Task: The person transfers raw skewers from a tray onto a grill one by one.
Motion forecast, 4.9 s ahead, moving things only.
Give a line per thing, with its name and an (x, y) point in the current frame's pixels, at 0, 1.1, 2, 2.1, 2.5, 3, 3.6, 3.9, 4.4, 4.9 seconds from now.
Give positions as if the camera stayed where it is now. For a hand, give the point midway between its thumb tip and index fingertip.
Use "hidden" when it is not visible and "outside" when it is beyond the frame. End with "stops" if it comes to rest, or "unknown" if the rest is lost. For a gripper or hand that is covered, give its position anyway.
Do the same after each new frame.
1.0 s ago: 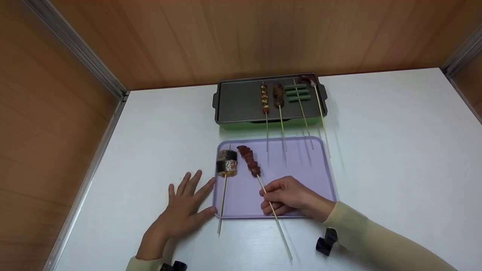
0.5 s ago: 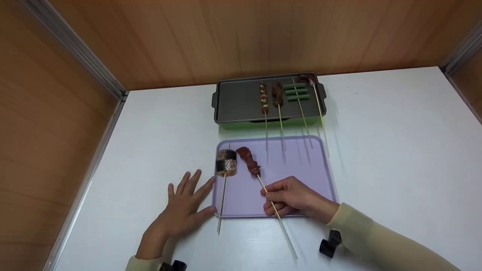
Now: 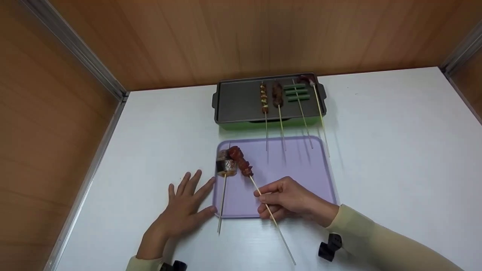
red meat skewer: (248, 172) (248, 118) (255, 106) stops
right hand: (253, 198) (245, 140) (249, 123) (249, 122) (249, 121) (250, 125) (251, 130) (256, 136) (246, 196) (235, 199)

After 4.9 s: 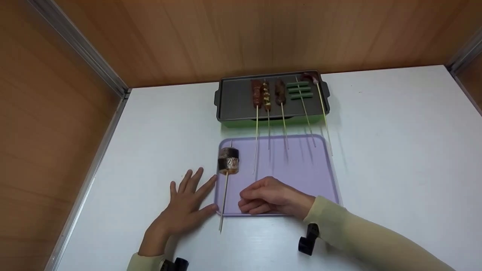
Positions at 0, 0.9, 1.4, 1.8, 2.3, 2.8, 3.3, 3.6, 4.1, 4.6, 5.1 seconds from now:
silver and black fish skewer: (228, 169) (228, 168) (232, 168) (237, 171) (221, 173) (227, 140) (241, 115) (241, 111) (240, 104) stops
right hand: (237, 197) (217, 201) (224, 202) (235, 202) (226, 209) (227, 172) (235, 141) (235, 133) (235, 125) (236, 126) (238, 129)

